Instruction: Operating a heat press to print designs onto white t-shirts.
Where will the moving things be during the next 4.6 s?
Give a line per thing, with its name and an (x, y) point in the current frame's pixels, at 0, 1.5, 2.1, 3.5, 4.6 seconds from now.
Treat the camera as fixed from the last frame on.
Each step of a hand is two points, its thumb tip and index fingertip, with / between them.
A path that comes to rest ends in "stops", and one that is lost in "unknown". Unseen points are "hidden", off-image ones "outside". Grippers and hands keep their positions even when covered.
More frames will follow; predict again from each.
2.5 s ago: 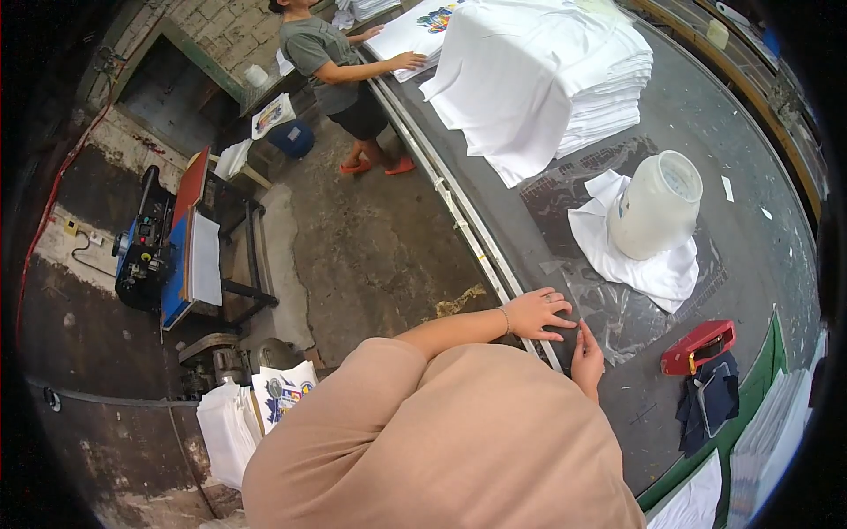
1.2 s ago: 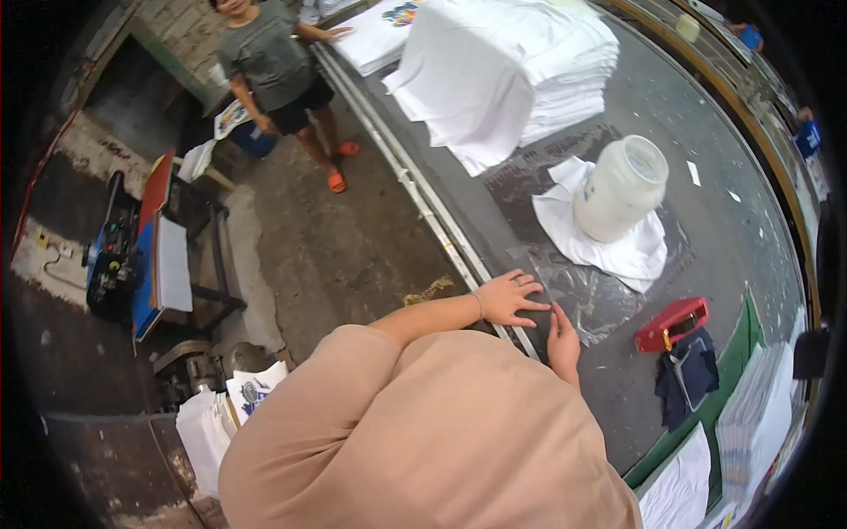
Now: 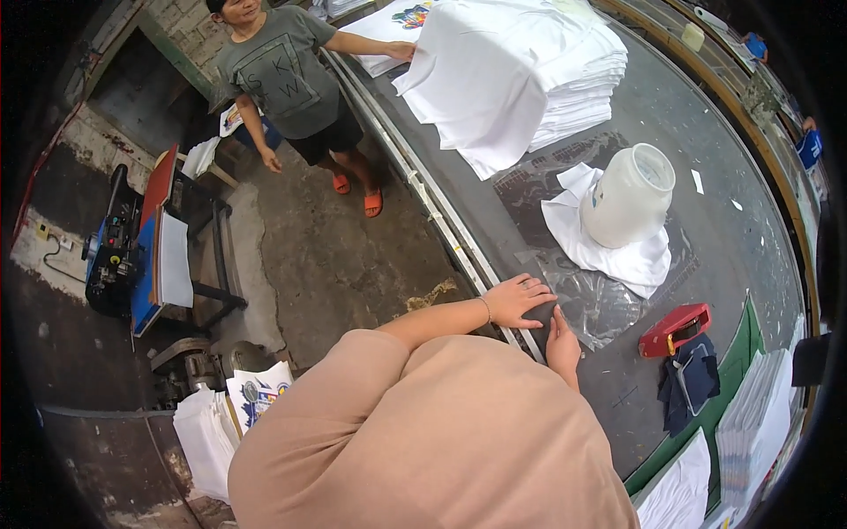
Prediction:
left hand: (539, 325)/(555, 297) (531, 315)/(553, 305) (641, 383)/(655, 369) outside unknown
right hand: (554, 321)/(557, 308) (573, 440)/(588, 426) outside outside outside

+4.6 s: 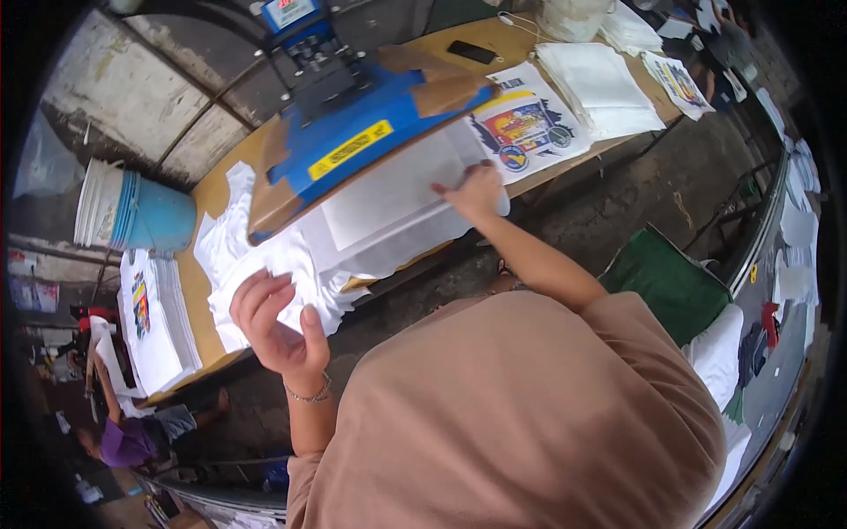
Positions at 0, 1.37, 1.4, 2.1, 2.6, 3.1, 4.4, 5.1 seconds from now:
transfer paper sheet: (397, 189) (596, 75) (597, 74) (601, 90) hidden hidden hidden hidden
white t-shirt with colorful print: (397, 225) (397, 225) (397, 225) (390, 194) (356, 477) outside outside outside
left hand: (307, 301)/(287, 287) (523, 201)/(517, 191) (521, 206)/(515, 196) (309, 281)/(313, 275) (311, 469)/(311, 459) outside unknown
right hand: (443, 187)/(471, 176) (634, 111)/(638, 112) (635, 110)/(639, 111) (495, 173)/(481, 182) (418, 102)/(393, 105) (175, 472)/(181, 479) outside unknown

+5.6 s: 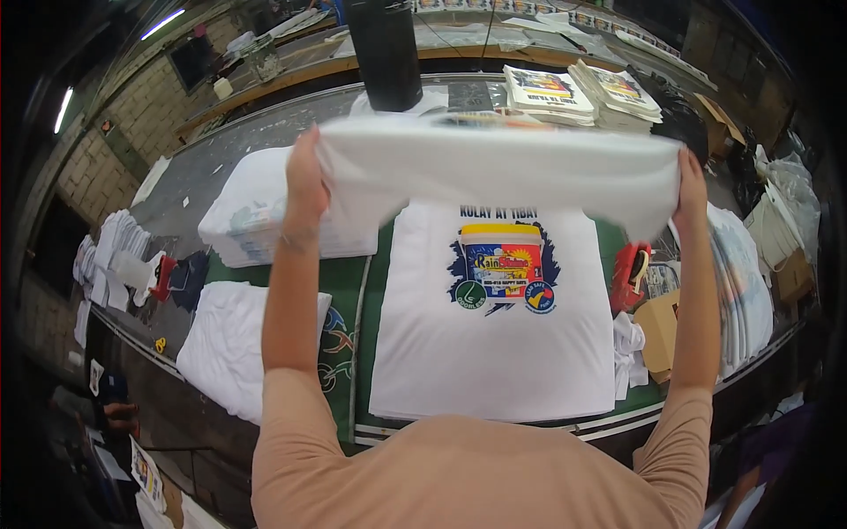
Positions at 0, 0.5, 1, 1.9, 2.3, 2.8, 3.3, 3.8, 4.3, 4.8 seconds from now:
white t-shirt with colorful print: (500, 161) (499, 304) (509, 360) (589, 380) (589, 380) hidden hidden hidden hidden hidden
left hand: (315, 129)/(330, 129) (378, 338)/(372, 329) (369, 392)/(367, 371) (534, 367)/(537, 353) (625, 510)/(629, 505) outside outside outside outside outside
right hand: (682, 152)/(673, 149) (625, 330)/(625, 323) (621, 381)/(622, 369) (595, 519)/(598, 518) outside outside outside outside outside outside

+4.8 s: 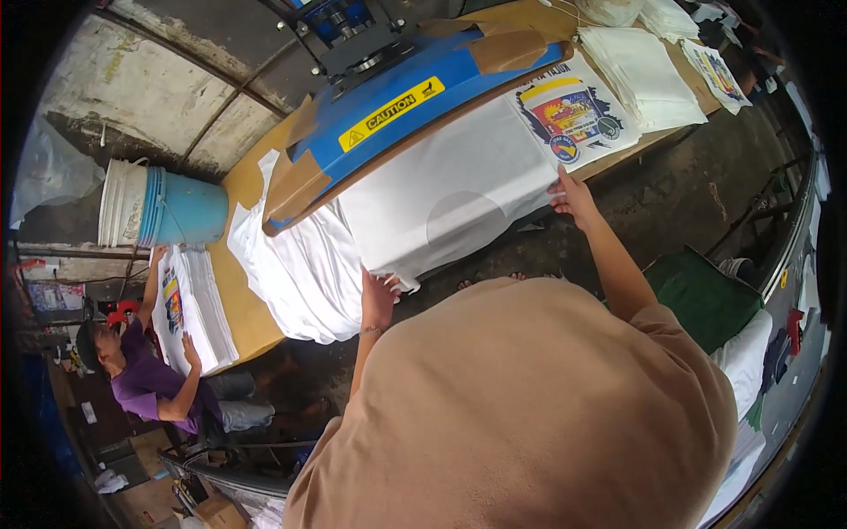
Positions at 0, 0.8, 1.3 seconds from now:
plain white t-shirt: (447, 198) (441, 193) (434, 185)
left hand: (363, 267)/(384, 271) (317, 234)/(329, 229) (292, 154)/(297, 146)
right hand: (559, 170)/(553, 185) (546, 126)/(549, 135) (465, 39)/(465, 35)

